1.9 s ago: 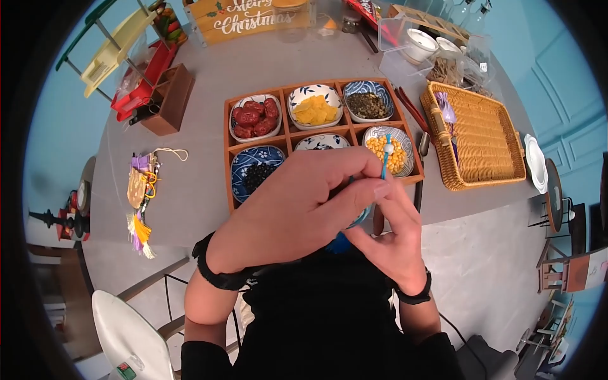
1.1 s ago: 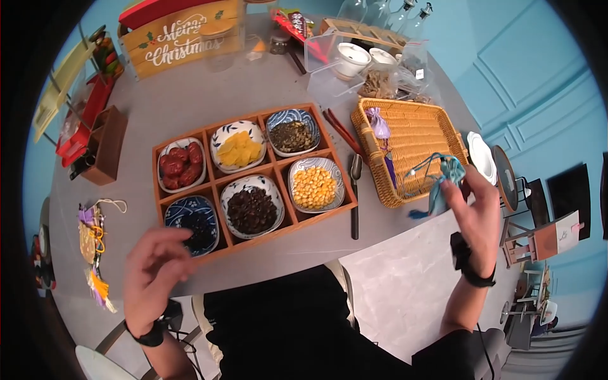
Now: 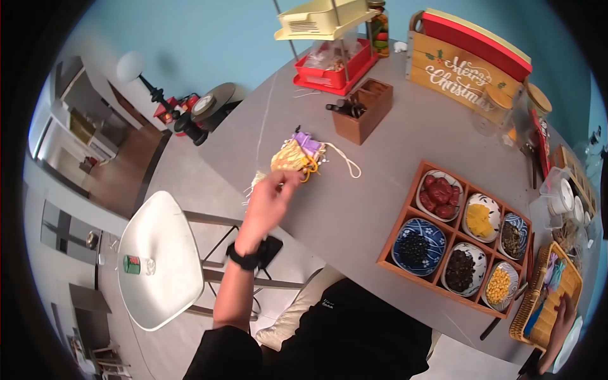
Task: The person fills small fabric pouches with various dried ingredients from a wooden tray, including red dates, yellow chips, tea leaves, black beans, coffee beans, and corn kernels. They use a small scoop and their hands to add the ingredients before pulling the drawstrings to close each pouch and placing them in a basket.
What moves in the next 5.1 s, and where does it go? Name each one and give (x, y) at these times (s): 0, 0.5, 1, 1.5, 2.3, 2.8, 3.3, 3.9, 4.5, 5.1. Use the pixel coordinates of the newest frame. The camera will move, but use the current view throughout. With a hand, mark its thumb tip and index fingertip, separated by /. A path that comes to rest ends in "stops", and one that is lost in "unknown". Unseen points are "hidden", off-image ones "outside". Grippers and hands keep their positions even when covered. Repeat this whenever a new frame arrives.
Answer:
gold pouch with yellow tassel: (289, 160) (272, 153) (334, 230) (396, 286) (381, 321) (390, 322) (406, 324) (464, 328) (479, 335) (481, 323)
small metal scoop with black handle: (504, 313) (504, 313) (504, 313) (504, 313) (504, 313) (504, 313) (504, 325) (525, 312) (533, 295) (512, 304)
left hand: (299, 180)/(299, 178) (266, 154)/(265, 154) (300, 235)/(302, 227) (366, 300)/(371, 280) (368, 341)/(406, 300) (389, 347)/(409, 315) (404, 338)/(430, 308) (457, 341)/(483, 312) (471, 336)/(488, 316) (472, 331)/(493, 303)
right hand: (565, 302)/(564, 297) (511, 341)/(509, 332) (422, 332)/(428, 311) (392, 311)/(396, 302) (388, 351)/(390, 344) (497, 331)/(505, 322) (502, 333)/(502, 336) (529, 338)/(537, 326) (537, 313)/(540, 304) (530, 312)/(524, 306)

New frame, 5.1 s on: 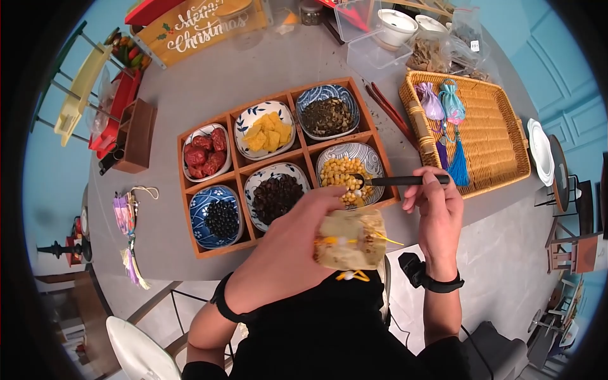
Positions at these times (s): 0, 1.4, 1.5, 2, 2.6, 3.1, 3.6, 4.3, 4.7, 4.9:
gold pouch with yellow tassel: (351, 240) (343, 249) (347, 247) (355, 243) (303, 216) (315, 225) (349, 249) (348, 242) (312, 230) (311, 218)
small metal scoop with black handle: (394, 180) (390, 172) (400, 159) (392, 182) (419, 175) (423, 172) (398, 169) (388, 183) (405, 177) (428, 180)
left hand: (343, 258)/(339, 211) (331, 266)/(331, 225) (337, 263)/(334, 223) (345, 257)/(340, 217) (316, 245)/(294, 196) (326, 249)/(305, 195) (341, 263)/(341, 222) (340, 261)/(341, 214) (317, 261)/(303, 202) (321, 245)/(298, 192)
right hand: (429, 173)/(415, 171) (425, 177)/(413, 168) (439, 171)/(429, 162) (427, 173)/(414, 174) (482, 171)/(463, 167) (498, 199)/(483, 184) (424, 184)/(414, 172) (428, 170)/(414, 174) (459, 168)/(440, 168) (504, 173)/(483, 168)

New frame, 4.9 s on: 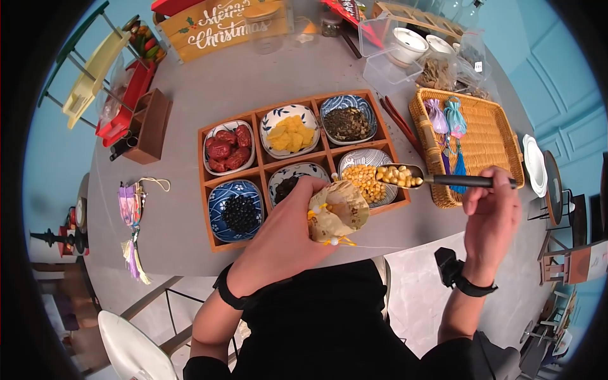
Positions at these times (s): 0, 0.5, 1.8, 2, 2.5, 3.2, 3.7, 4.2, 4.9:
gold pouch with yellow tassel: (337, 212) (323, 217) (364, 249) (367, 244) (362, 245) (334, 225) (278, 240) (300, 267) (306, 244)
small metal scoop with black handle: (442, 180) (442, 168) (407, 165) (405, 171) (402, 179) (435, 191) (412, 172) (401, 164) (401, 164)
left hand: (345, 238)/(326, 188) (330, 244)/(314, 197) (355, 265)/(358, 224) (356, 259)/(359, 218) (351, 262)/(360, 206) (347, 251)/(329, 203) (309, 265)/(280, 215) (311, 298)/(306, 238) (299, 264)/(300, 237)
right hand: (502, 176)/(485, 172) (495, 197)/(484, 178) (440, 166)/(429, 159) (435, 168)/(424, 164) (441, 169)/(429, 171) (502, 212)/(489, 193) (429, 190)/(427, 184) (381, 239)/(377, 213) (327, 254)/(328, 243)

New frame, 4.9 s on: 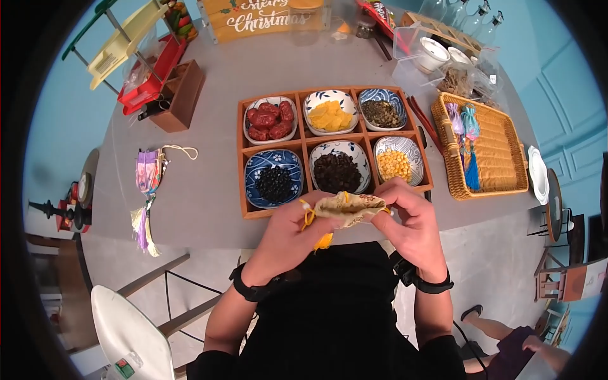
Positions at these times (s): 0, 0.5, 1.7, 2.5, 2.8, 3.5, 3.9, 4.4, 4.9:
gold pouch with yellow tassel: (350, 208) (351, 221) (344, 237) (340, 253) (333, 236) (344, 222) (521, 165) (494, 133) (483, 123)
left hand: (344, 225)/(343, 202) (316, 230)/(306, 194) (345, 221)/(337, 222) (335, 220)/(337, 219) (281, 229)/(279, 191) (332, 239)/(326, 222) (258, 199)/(257, 180) (172, 186)/(178, 182) (169, 197)/(173, 196)
right hand: (367, 220)/(370, 209) (371, 231)/(373, 227) (377, 227)/(359, 203) (338, 256)/(335, 246) (312, 243)/(323, 234) (352, 227)/(368, 210) (512, 172)/(511, 161) (495, 128)/(499, 134) (499, 118)/(501, 118)

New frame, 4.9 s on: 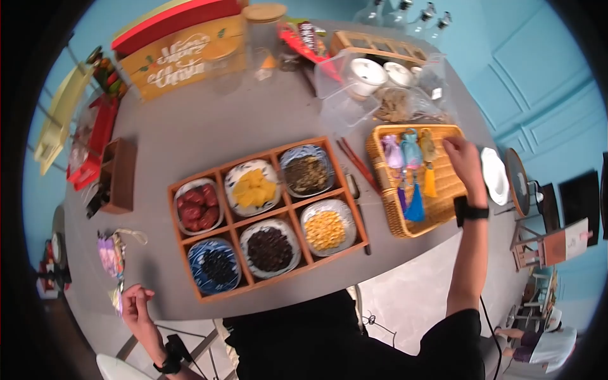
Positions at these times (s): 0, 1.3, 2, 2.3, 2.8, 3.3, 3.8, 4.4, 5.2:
purple and pink pouch with lilac tassel: (110, 255) (103, 250) (234, 349) (258, 341) (277, 323) (295, 335) (264, 325) (226, 317) (287, 253)
small metal scoop with black handle: (359, 209) (359, 209) (359, 209) (359, 209) (359, 209) (359, 209) (359, 209) (368, 215) (346, 159)
left hand: (137, 290)/(139, 286) (107, 265)/(107, 264) (225, 352)/(221, 348) (242, 352)/(232, 339) (259, 336)/(265, 329) (308, 363)/(304, 299) (286, 353)/(273, 308) (259, 339)/(237, 297) (283, 280)/(282, 221)
right hand: (445, 142)/(447, 139) (319, 307)/(311, 298) (257, 368)/(243, 353) (285, 349)/(272, 343) (317, 342)/(309, 334) (325, 351)/(317, 344) (378, 287)/(368, 278) (383, 238)/(389, 235) (373, 162)/(365, 156)

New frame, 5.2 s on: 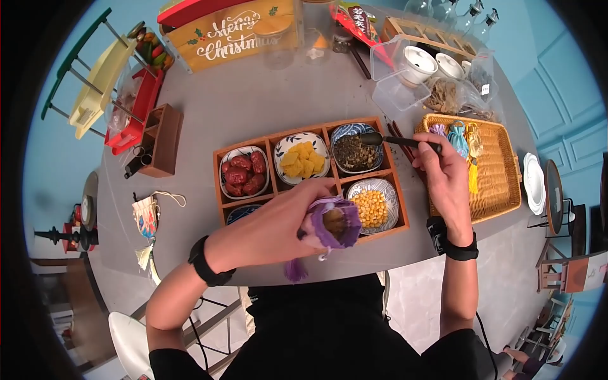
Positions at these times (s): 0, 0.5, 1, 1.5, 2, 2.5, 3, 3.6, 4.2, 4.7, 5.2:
purple and pink pouch with lilac tassel: (331, 224) (321, 229) (299, 199) (314, 192) (318, 195) (304, 191) (301, 192) (307, 201) (306, 202) (311, 193) (308, 196)
small metal scoop with black handle: (397, 141) (391, 154) (395, 157) (417, 162) (363, 198) (415, 136) (397, 137) (388, 153) (389, 153) (414, 154) (365, 193)
left hand: (322, 251)/(330, 192) (313, 254)/(322, 192) (306, 226)/(291, 181) (315, 219)/(301, 175) (320, 221)/(307, 177) (313, 220)/(296, 175) (309, 220)/(293, 173) (315, 229)/(300, 184) (312, 230)/(298, 183) (314, 221)/(301, 175) (311, 225)/(300, 180)
right hand: (424, 145)/(416, 140) (419, 150)/(407, 149) (425, 154)/(413, 152) (467, 164)/(451, 159) (404, 214)/(391, 197) (446, 143)/(446, 133) (416, 139)/(410, 133) (411, 143)/(405, 148) (417, 143)/(408, 151) (457, 147)/(443, 153) (406, 213)/(396, 188)

